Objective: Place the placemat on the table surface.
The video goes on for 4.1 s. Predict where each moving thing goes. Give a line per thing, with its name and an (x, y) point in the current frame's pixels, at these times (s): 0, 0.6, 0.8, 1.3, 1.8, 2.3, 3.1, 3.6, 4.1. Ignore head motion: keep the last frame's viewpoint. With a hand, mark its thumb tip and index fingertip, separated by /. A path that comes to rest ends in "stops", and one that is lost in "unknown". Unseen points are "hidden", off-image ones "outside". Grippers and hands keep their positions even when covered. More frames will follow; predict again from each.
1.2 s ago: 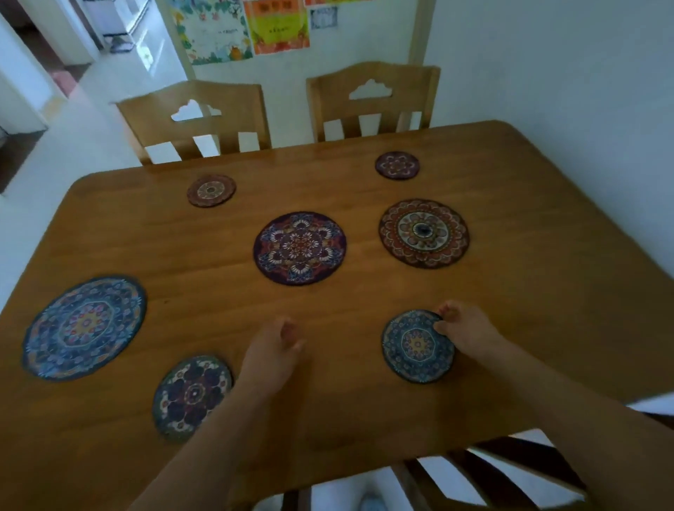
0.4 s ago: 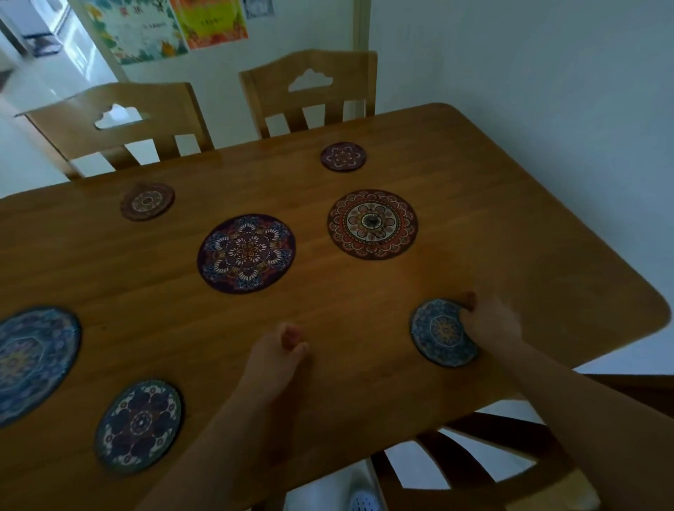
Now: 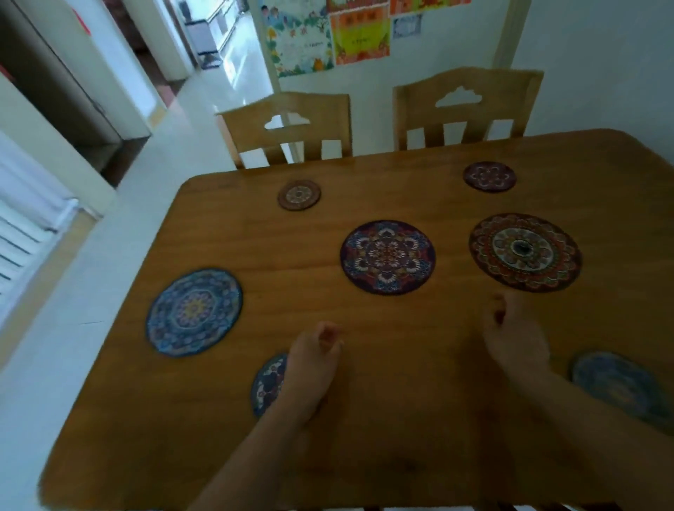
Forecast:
small blue patterned coaster: (618, 388) (618, 388) (618, 388) (618, 388) (618, 388) (618, 388) (618, 388) (588, 377) (590, 371)
large blue round placemat: (195, 310) (192, 312) (203, 303) (267, 266) (260, 264) (266, 266) stops
left hand: (340, 336)/(341, 328) (155, 318)/(130, 319) (164, 298)/(164, 297) (223, 259)/(221, 255) (293, 285)/(288, 275) (293, 276)/(296, 278) (312, 304)/(311, 297) (396, 371)/(391, 352) (384, 400)/(378, 374)
right hand: (488, 308)/(492, 294) (233, 296)/(251, 290) (237, 287)/(239, 294) (300, 262)/(309, 260) (339, 276)/(357, 264) (382, 281)/(376, 275) (395, 304)/(387, 292) (577, 371)/(599, 352) (590, 395)/(624, 380)

